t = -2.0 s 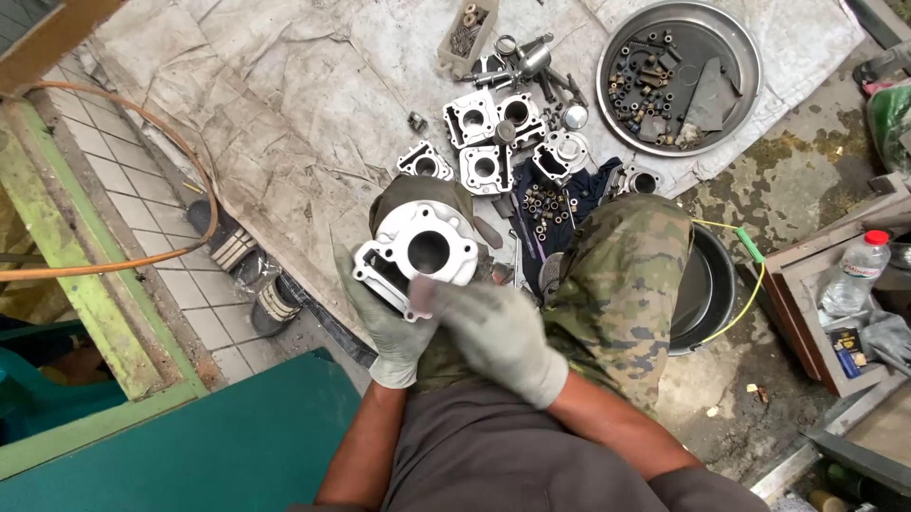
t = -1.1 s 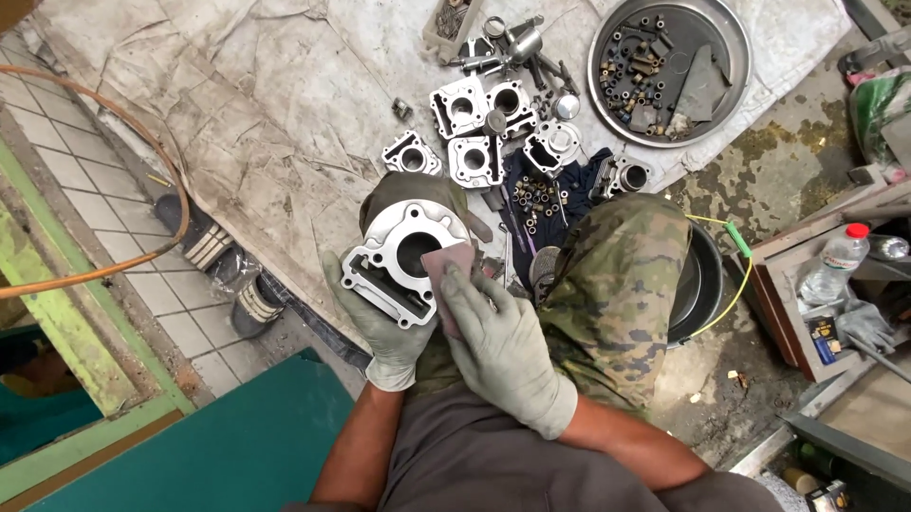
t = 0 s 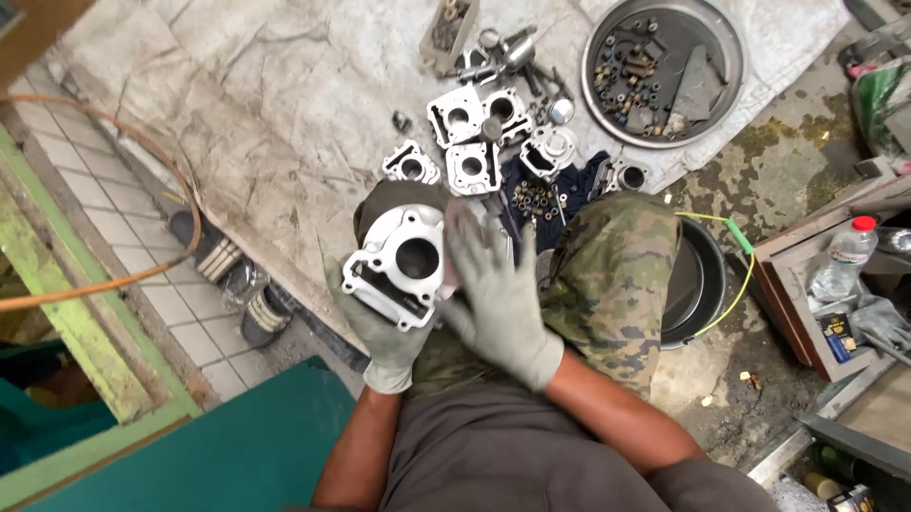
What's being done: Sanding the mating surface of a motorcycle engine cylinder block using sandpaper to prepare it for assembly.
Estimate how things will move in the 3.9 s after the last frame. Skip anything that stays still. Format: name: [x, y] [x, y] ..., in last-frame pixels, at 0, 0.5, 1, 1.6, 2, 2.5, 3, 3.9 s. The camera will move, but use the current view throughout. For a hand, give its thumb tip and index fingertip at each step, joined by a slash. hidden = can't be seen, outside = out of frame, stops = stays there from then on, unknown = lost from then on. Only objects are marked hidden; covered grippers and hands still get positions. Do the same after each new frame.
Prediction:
pinkish piece of sandpaper: [455, 245] [417, 276] [417, 280] [373, 267] [360, 266] [374, 292] [393, 299] [389, 289]
left hand: [437, 291]/[326, 264] [399, 285]/[318, 264] [409, 280]/[327, 261] [366, 274]/[314, 258] [368, 265]/[321, 248] [372, 276]/[328, 255] [377, 279]/[335, 255] [392, 278]/[354, 250]
right hand: [430, 300]/[442, 220] [399, 351]/[400, 266] [406, 356]/[404, 272] [378, 334]/[360, 266] [358, 339]/[343, 270] [377, 356]/[361, 296] [389, 371]/[386, 307] [391, 357]/[376, 291]

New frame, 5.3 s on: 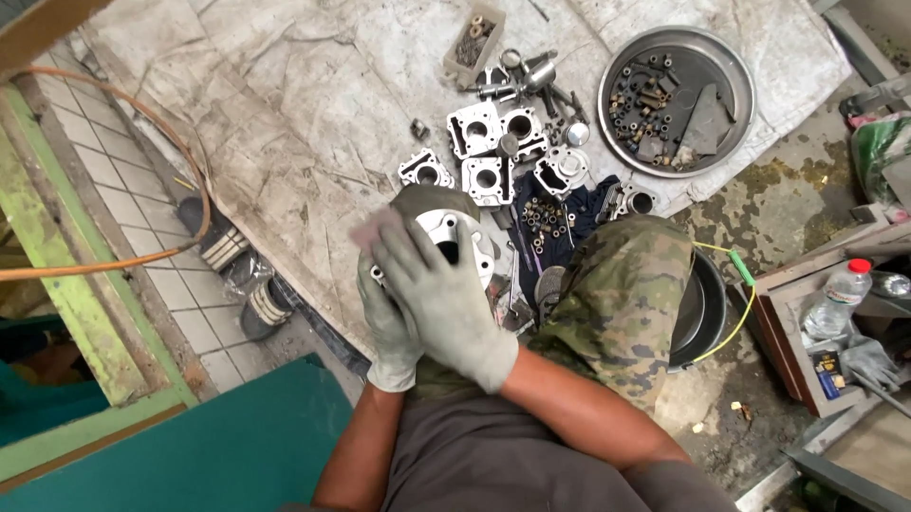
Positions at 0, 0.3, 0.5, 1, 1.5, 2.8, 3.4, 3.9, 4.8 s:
silver finned engine cylinder block: [434, 260] [419, 262] [416, 260] [408, 263] [403, 262] [430, 268] stops
pinkish piece of sandpaper: [379, 238] [418, 316] [420, 311] [418, 314] [409, 312] [394, 275] [418, 310] [470, 234] [462, 272]
left hand: [425, 288]/[377, 255] [436, 289]/[355, 242] [438, 290]/[354, 239] [440, 303]/[361, 256] [436, 313]/[364, 269] [455, 297]/[362, 252] [434, 283]/[357, 252] [447, 284]/[372, 254] [447, 286]/[366, 256]
right hand: [388, 286]/[375, 242] [441, 365]/[415, 325] [427, 366]/[417, 324] [419, 376]/[411, 321] [415, 375]/[405, 323] [387, 336]/[387, 266] [452, 338]/[429, 325] [433, 304]/[462, 232] [419, 348]/[448, 257]

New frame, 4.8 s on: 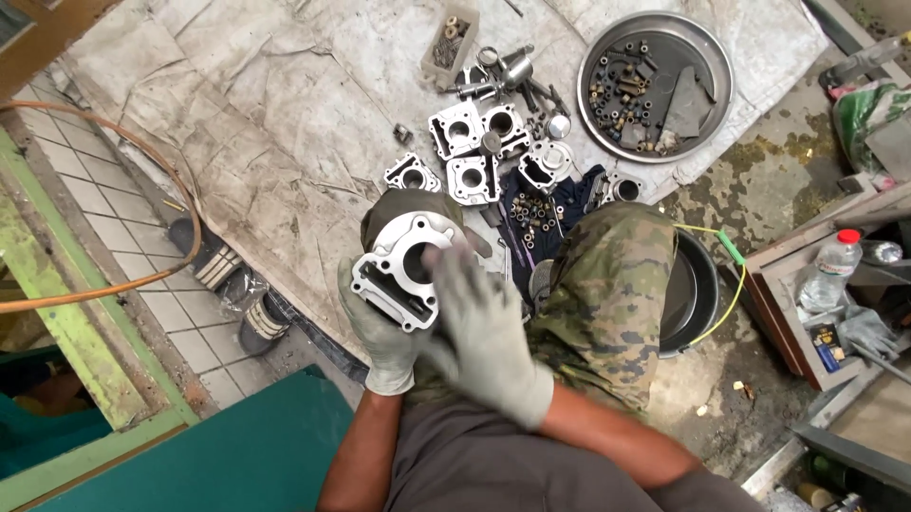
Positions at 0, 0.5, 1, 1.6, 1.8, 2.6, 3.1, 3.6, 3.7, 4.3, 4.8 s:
pinkish piece of sandpaper: [446, 269] [439, 286] [404, 277] [391, 269] [427, 297] [447, 255] [435, 228] [428, 224] [434, 226] [452, 257] [421, 287]
left hand: [432, 284]/[348, 260] [446, 293]/[352, 253] [432, 286]/[357, 249] [425, 287]/[349, 253] [432, 286]/[345, 254] [441, 295]/[345, 249] [442, 292]/[356, 252] [445, 295]/[351, 247] [446, 296]/[353, 245] [443, 296]/[353, 249] [435, 300]/[335, 254]
right hand: [408, 347]/[430, 255] [418, 372]/[420, 286] [393, 371]/[388, 274] [381, 325]/[380, 253] [463, 329]/[424, 302] [437, 316]/[441, 250] [419, 293]/[423, 221] [414, 284]/[423, 214] [425, 291]/[427, 216] [439, 326]/[448, 257] [439, 326]/[422, 289]

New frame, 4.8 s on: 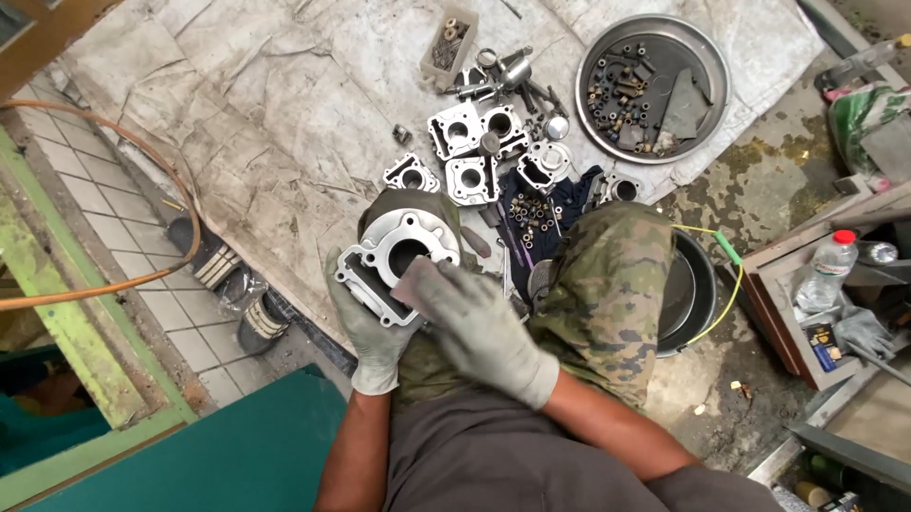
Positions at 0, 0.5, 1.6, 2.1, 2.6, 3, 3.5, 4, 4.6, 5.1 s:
silver finned engine cylinder block: [397, 266] [403, 265] [404, 266] [403, 268] [406, 267] [411, 264] stops
pinkish piece of sandpaper: [416, 286] [436, 265] [460, 276] [431, 294] [441, 282] [432, 296] [464, 266] [443, 298] [451, 290] [448, 290]
left hand: [430, 300]/[330, 254] [444, 294]/[340, 253] [447, 294]/[341, 255] [431, 283]/[339, 257] [433, 282]/[345, 258] [433, 282]/[347, 260] [448, 282]/[351, 258] [432, 284]/[354, 265] [439, 281]/[362, 258] [435, 277]/[355, 256]
right hand: [434, 325]/[416, 288] [450, 301]/[431, 269] [458, 299]/[453, 260] [446, 326]/[419, 281] [450, 304]/[426, 256] [448, 333]/[414, 284] [470, 300]/[457, 243] [433, 328]/[437, 264] [452, 316]/[448, 255] [452, 322]/[442, 261]

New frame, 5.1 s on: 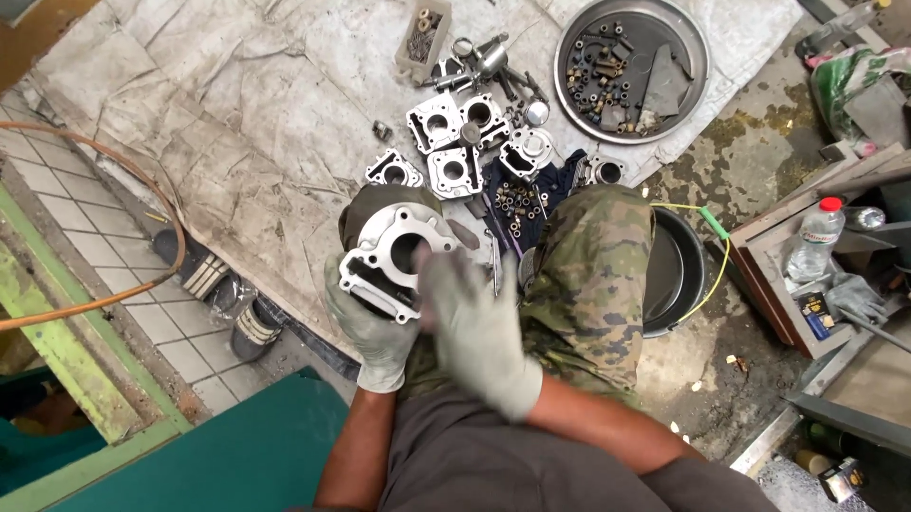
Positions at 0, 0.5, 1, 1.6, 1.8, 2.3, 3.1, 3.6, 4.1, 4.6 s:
silver finned engine cylinder block: [397, 263] [405, 265] [389, 265] [394, 258] [389, 257] [404, 258] [417, 258] [408, 258] stops
pinkish piece of sandpaper: [431, 284] [445, 268] [427, 297] [423, 236] [429, 263] [394, 272] [390, 283] [392, 308] [442, 261] [430, 256]
left hand: [417, 273]/[334, 256] [436, 283]/[345, 262] [412, 286]/[334, 237] [422, 302]/[341, 218] [417, 304]/[336, 213] [421, 298]/[351, 217] [418, 288]/[367, 225] [407, 288]/[356, 222] [430, 305]/[356, 217] [421, 306]/[347, 217]
right hand: [438, 317]/[423, 256] [448, 303]/[435, 243] [444, 334]/[413, 290] [429, 265]/[412, 220] [434, 299]/[411, 256] [399, 307]/[377, 263] [396, 324]/[375, 275] [413, 350]/[378, 300] [450, 297]/[435, 253] [418, 297]/[422, 241]

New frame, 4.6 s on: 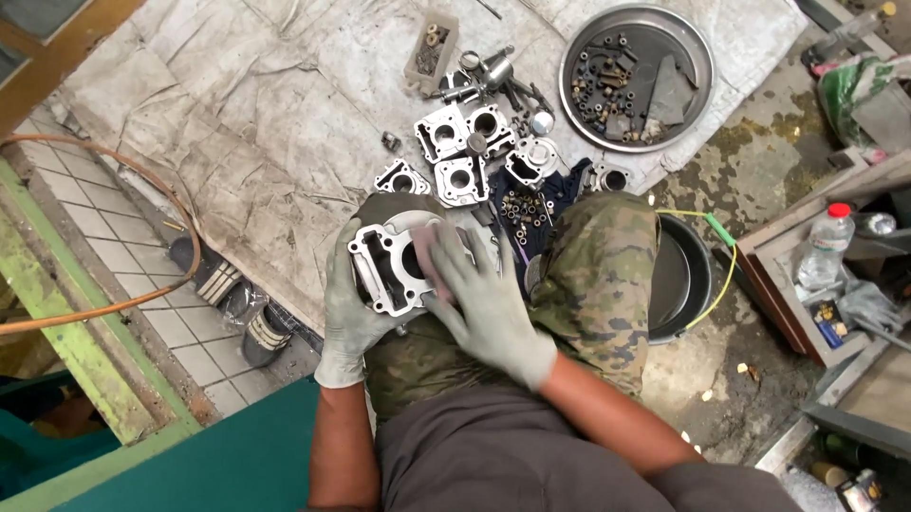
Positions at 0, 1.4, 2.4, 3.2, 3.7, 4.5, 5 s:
silver finned engine cylinder block: [407, 262] [395, 267] [415, 301] [408, 320] [410, 330] [409, 342] [413, 339]
pinkish piece of sandpaper: [434, 260] [482, 231] [478, 279] [462, 293] [465, 299] [464, 276] [423, 352]
left hand: [425, 310]/[354, 223] [421, 314]/[341, 234] [432, 368]/[341, 257] [402, 316]/[332, 265] [417, 339]/[324, 269] [445, 357]/[336, 325] [440, 343]/[342, 314]
right hand: [422, 300]/[426, 245] [494, 243]/[479, 217] [454, 288]/[453, 255] [437, 320]/[448, 268] [435, 336]/[445, 273] [474, 289]/[460, 268] [432, 385]/[410, 350]

